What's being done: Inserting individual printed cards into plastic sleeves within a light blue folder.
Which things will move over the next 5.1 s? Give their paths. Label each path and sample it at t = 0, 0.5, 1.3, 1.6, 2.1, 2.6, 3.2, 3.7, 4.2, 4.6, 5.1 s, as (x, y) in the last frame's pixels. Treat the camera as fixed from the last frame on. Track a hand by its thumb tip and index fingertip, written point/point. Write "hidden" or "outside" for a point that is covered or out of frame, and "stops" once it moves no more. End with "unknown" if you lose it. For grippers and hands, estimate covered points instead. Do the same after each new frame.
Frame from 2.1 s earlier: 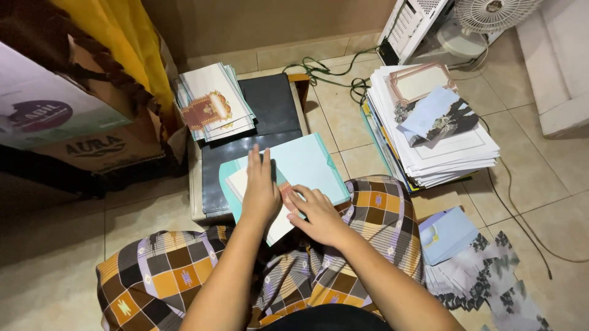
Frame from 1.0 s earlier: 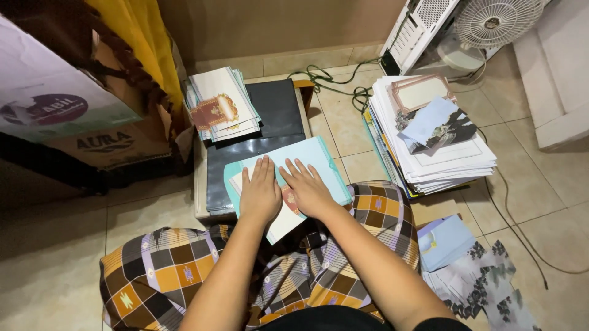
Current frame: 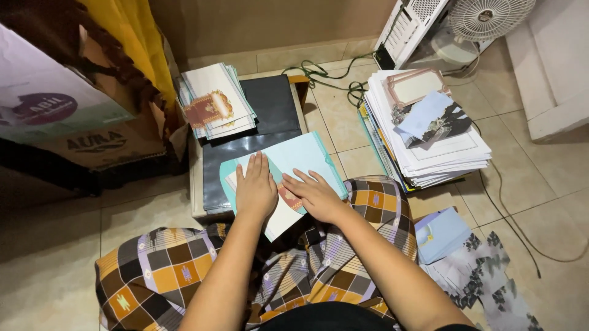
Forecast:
folded cream and teal cards with brown ornament: (270, 198) (269, 197) (271, 199) (272, 196) (271, 194) (276, 186) (269, 192) (270, 193) (274, 193) stops
left hand: (269, 175)/(264, 158) (269, 173)/(263, 156) (272, 174)/(267, 157) (277, 181)/(269, 163) (267, 180)/(274, 179) (274, 176)/(279, 177) (276, 173)/(272, 157) (274, 174)/(268, 157) (273, 174)/(265, 157) stops
right hand: (305, 194)/(280, 180) (289, 178)/(268, 162) (296, 188)/(281, 172) (302, 194)/(290, 178) (300, 192)/(295, 180) (311, 194)/(308, 171) (304, 197)/(287, 181) (307, 192)/(286, 176) (291, 177)/(270, 160) (296, 178)/(280, 162) (301, 187)/(291, 170)

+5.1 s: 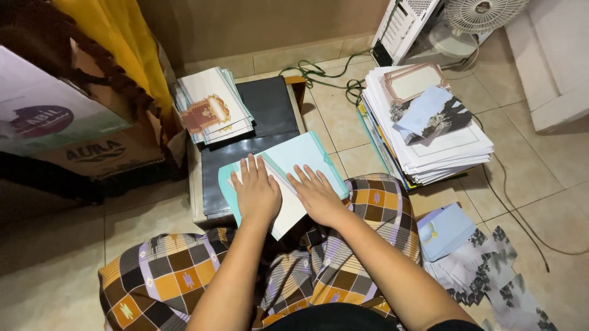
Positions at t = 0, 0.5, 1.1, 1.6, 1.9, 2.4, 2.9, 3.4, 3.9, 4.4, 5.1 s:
folded cream and teal cards with brown ornament: (271, 195) (271, 197) (270, 196) (270, 200) (269, 198) (269, 199) (267, 196) (266, 197) (270, 197) (263, 195) (220, 108)
left hand: (269, 176)/(259, 159) (281, 181)/(275, 163) (270, 178)/(265, 160) (276, 183)/(269, 165) (272, 183)/(261, 166) (270, 180)/(259, 163) (290, 203)/(273, 182) (290, 209)/(280, 187) (282, 184)/(274, 165) (300, 222)/(298, 205) (202, 173)/(176, 161)
right hand: (299, 192)/(288, 175) (297, 191)/(285, 175) (300, 193)/(288, 178) (290, 185)/(279, 169) (300, 196)/(289, 181) (291, 192)/(271, 178) (280, 179)/(257, 169) (288, 186)/(270, 172) (299, 190)/(288, 176) (311, 172)/(291, 174) (242, 129)/(249, 101)

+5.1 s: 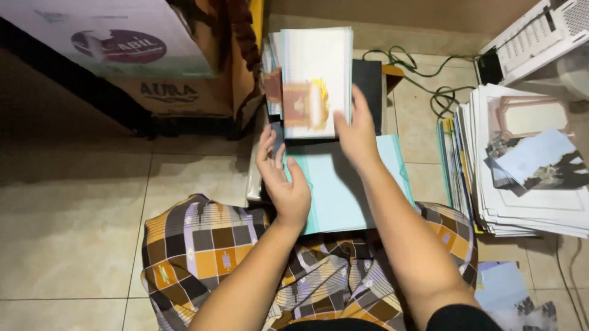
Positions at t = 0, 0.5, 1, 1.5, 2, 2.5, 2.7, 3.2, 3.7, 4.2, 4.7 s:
folded cream and teal cards with brown ornament: (317, 84) (307, 77) stops
folded cream and teal cards with brown ornament: (345, 186) (350, 183) (355, 187) (361, 188) (368, 185) (356, 184) (359, 186) (360, 186) (365, 187) (359, 189) (353, 193)
stack of light blue unfolded sheets: (345, 188) (349, 186) (343, 186) (345, 186) (339, 187) (367, 188) (362, 189) stops
left hand: (291, 157)/(272, 137) (331, 177)/(331, 161) (331, 171)/(324, 149) (368, 200)/(378, 192) (355, 176)/(369, 183) (335, 171)/(344, 171) (346, 172)/(352, 176) (350, 172)/(355, 175) (354, 175)/(352, 186) (331, 162)/(347, 158) (338, 164)/(345, 157)
right hand: (335, 117)/(353, 87) (365, 159)/(378, 135) (402, 198)/(409, 196) (407, 201)/(410, 192) (383, 223)/(385, 201) (420, 249)/(414, 200) (458, 196)/(435, 185) (445, 188)/(428, 182) (445, 195)/(436, 188) (364, 218)/(365, 187) (372, 210)/(361, 186)

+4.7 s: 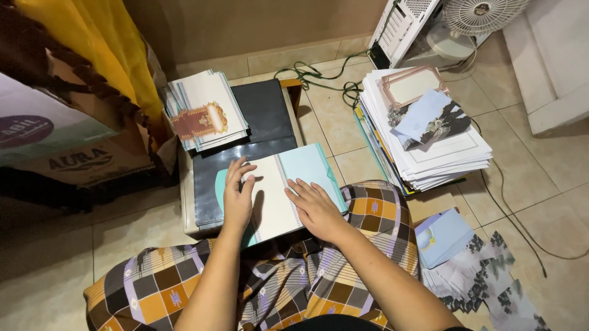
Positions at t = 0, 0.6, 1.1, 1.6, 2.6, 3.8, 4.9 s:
left hand: (252, 177)/(257, 168) (280, 184)/(280, 165) (280, 173)/(279, 155) (272, 184)/(269, 163) (273, 182)/(260, 163) (280, 173)/(278, 153) (281, 197)/(277, 175)
right hand: (299, 207)/(283, 189) (301, 209)/(284, 190) (303, 211)/(285, 192) (298, 206)/(287, 188) (291, 191)/(285, 172) (301, 205)/(286, 184) (291, 179)/(282, 161)

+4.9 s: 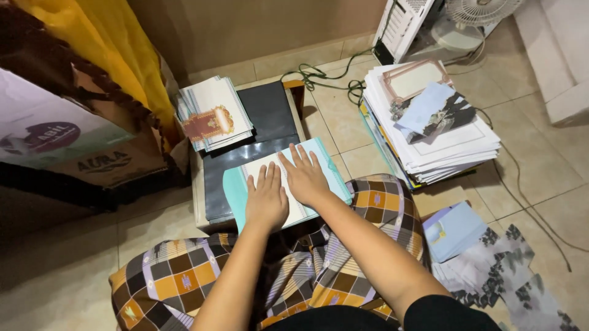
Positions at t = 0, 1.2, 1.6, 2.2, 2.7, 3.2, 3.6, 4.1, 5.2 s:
folded cream and teal cards with brown ornament: (278, 189) (275, 191) (274, 192) (274, 191) (270, 191) (261, 184) (271, 192) (267, 194) (269, 197)
left hand: (282, 189)/(277, 169) (279, 168)/(277, 151) (276, 193)/(272, 173) (275, 188)/(271, 170) (268, 185)/(266, 161) (247, 183)/(231, 170) (250, 179)/(229, 155) (279, 185)/(276, 168) (276, 176)/(267, 159)
right hand: (290, 172)/(281, 155) (306, 200)/(287, 183) (290, 181)/(274, 165) (306, 213)/(306, 190) (292, 209)/(289, 200) (290, 179)/(310, 145) (299, 189)/(301, 165) (297, 197)/(279, 187) (291, 189)/(280, 171)

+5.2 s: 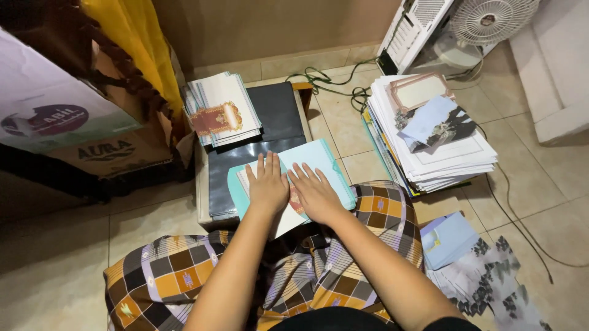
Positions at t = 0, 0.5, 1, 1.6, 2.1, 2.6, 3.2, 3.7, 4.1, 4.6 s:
right hand: (298, 189)/(288, 171) (294, 175)/(284, 158) (295, 182)/(285, 163) (295, 179)/(281, 160) (307, 198)/(290, 181) (300, 184)/(287, 167) (296, 175)/(283, 156) (301, 187)/(290, 168) (303, 192)/(292, 175) (302, 193)/(292, 175)

